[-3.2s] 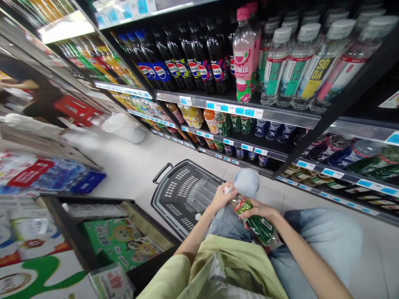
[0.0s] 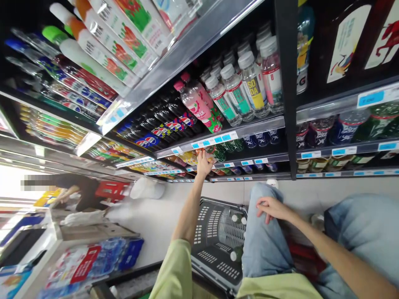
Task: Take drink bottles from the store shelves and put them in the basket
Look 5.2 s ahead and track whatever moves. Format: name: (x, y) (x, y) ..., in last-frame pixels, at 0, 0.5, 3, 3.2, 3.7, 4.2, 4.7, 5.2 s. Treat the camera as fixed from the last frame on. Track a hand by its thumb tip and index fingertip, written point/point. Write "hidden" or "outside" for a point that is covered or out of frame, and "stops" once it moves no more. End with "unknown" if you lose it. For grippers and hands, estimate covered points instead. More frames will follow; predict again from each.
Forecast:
green drink bottle with white cap: (219, 152) (219, 152) (261, 218) (264, 218) (264, 226) (265, 218) (268, 215) (267, 218)
left hand: (211, 163)/(207, 153) (211, 155)/(209, 150) (249, 189)/(250, 193) (251, 189)/(252, 192) (248, 193)/(248, 193) (251, 192)/(247, 191) (254, 191)/(250, 187) (251, 194)/(247, 190)
right hand: (253, 206)/(257, 209) (252, 206)/(255, 209) (250, 219)/(253, 207) (255, 218)/(256, 205) (253, 220)/(254, 224) (259, 222)/(259, 213) (263, 221)/(261, 209) (260, 223)/(260, 212)

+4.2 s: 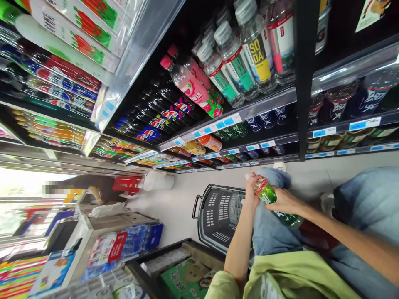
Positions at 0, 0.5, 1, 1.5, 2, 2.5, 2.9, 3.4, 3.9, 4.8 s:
green drink bottle with white cap: (275, 201) (278, 198) (277, 201) (278, 198) (279, 206) (274, 201) (276, 204) (278, 227) (232, 203) (230, 197)
left hand: (259, 176)/(254, 176) (262, 175)/(258, 172) (259, 179)/(254, 175) (262, 175)/(257, 175) (254, 176)/(252, 177) (253, 175)/(249, 176) (251, 176)/(247, 178) (244, 201)/(246, 207) (212, 195)/(213, 201) (228, 198)/(225, 198)
right hand: (269, 205)/(268, 196) (273, 204)/(270, 192) (271, 206)/(269, 195) (275, 204)/(272, 187) (263, 201)/(265, 202) (268, 210)/(273, 202) (272, 212)/(271, 205) (274, 222)/(272, 231) (262, 195)/(261, 193) (261, 198)/(263, 199)

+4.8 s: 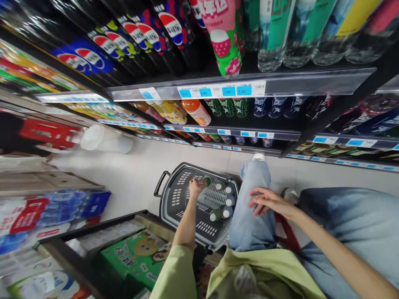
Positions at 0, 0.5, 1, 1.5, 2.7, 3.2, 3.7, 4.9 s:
green drink bottle with white cap: (203, 182) (211, 184) (209, 181) (210, 184) stops
purple drink bottle with white cap: hidden hidden hidden hidden hidden (348, 119) (360, 133) (285, 162)
left hand: (201, 183)/(198, 182) (212, 182)/(210, 181) (209, 177)/(208, 178) (262, 180)/(251, 163) (270, 174)/(262, 166) (269, 173)/(262, 165) (269, 172)/(261, 164) (270, 183)/(263, 167)
right hand: (252, 198)/(249, 197) (248, 191)/(247, 196) (247, 191)/(244, 193) (311, 154)/(311, 152) unknown

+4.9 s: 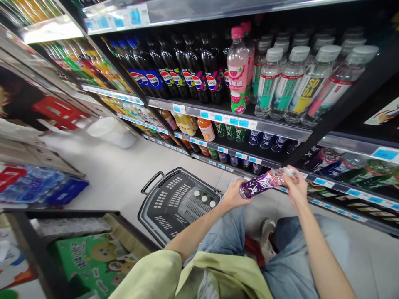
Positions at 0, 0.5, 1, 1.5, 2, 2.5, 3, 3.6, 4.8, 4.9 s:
right hand: (283, 174)/(287, 166) (284, 173)/(289, 168) (283, 175)/(288, 167) (282, 171)/(285, 168) (281, 170)/(281, 168) (281, 171)/(283, 169) (282, 171)/(283, 162) (280, 167)/(281, 162) (277, 168)/(279, 166) (276, 173)/(278, 162)

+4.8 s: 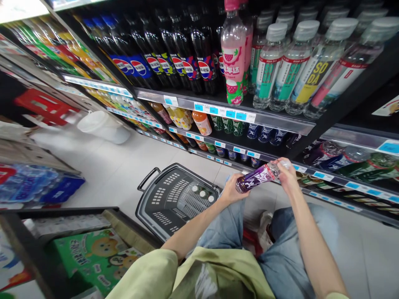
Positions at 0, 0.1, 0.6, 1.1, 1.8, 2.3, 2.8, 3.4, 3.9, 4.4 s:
purple drink bottle with white cap: (259, 176) (259, 175) (259, 173) (259, 173) (259, 173) (259, 173) (270, 181) (266, 193) (219, 199) (187, 213)
left hand: (249, 191)/(245, 177) (249, 190)/(243, 176) (245, 186)/(242, 173) (248, 188)/(243, 175) (246, 186)/(242, 173) (248, 188)/(242, 175) (273, 197)/(267, 172) (274, 199)/(268, 187) (208, 198)/(196, 201) (186, 212)/(179, 213)
right hand: (277, 164)/(278, 161) (276, 169)/(278, 157) (272, 167)/(279, 159) (277, 162)/(277, 160) (276, 160)/(278, 159) (275, 161)/(277, 156) (274, 183)/(274, 168) (286, 199)/(278, 178) (256, 188)/(255, 181) (236, 195)/(233, 189)

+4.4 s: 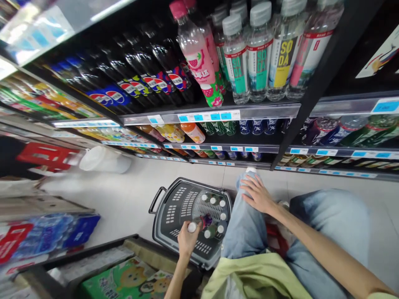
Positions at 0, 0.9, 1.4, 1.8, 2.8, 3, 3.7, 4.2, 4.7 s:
purple drink bottle with white cap: (201, 223) (196, 196) (198, 195) (195, 196) (195, 196) (195, 196) hidden hidden hidden
purple drink bottle with white cap: hidden hidden hidden (317, 133) (322, 129) (316, 132) (316, 152) (279, 169) (276, 171)
left hand: (199, 223)/(193, 226) (199, 194)/(198, 193) (201, 193)/(199, 190) (205, 196)/(208, 194) (255, 178)/(251, 171) (261, 180)/(257, 172) (262, 180)/(256, 171) (267, 182)/(256, 165) (269, 190)/(260, 177)
right hand: (243, 195)/(239, 189) (251, 195)/(242, 186) (249, 193)/(240, 186) (250, 193)/(242, 187) (317, 125)/(331, 116) (315, 117)/(327, 115) (323, 140)/(324, 141) (299, 153)/(299, 153) (289, 151)/(288, 151)

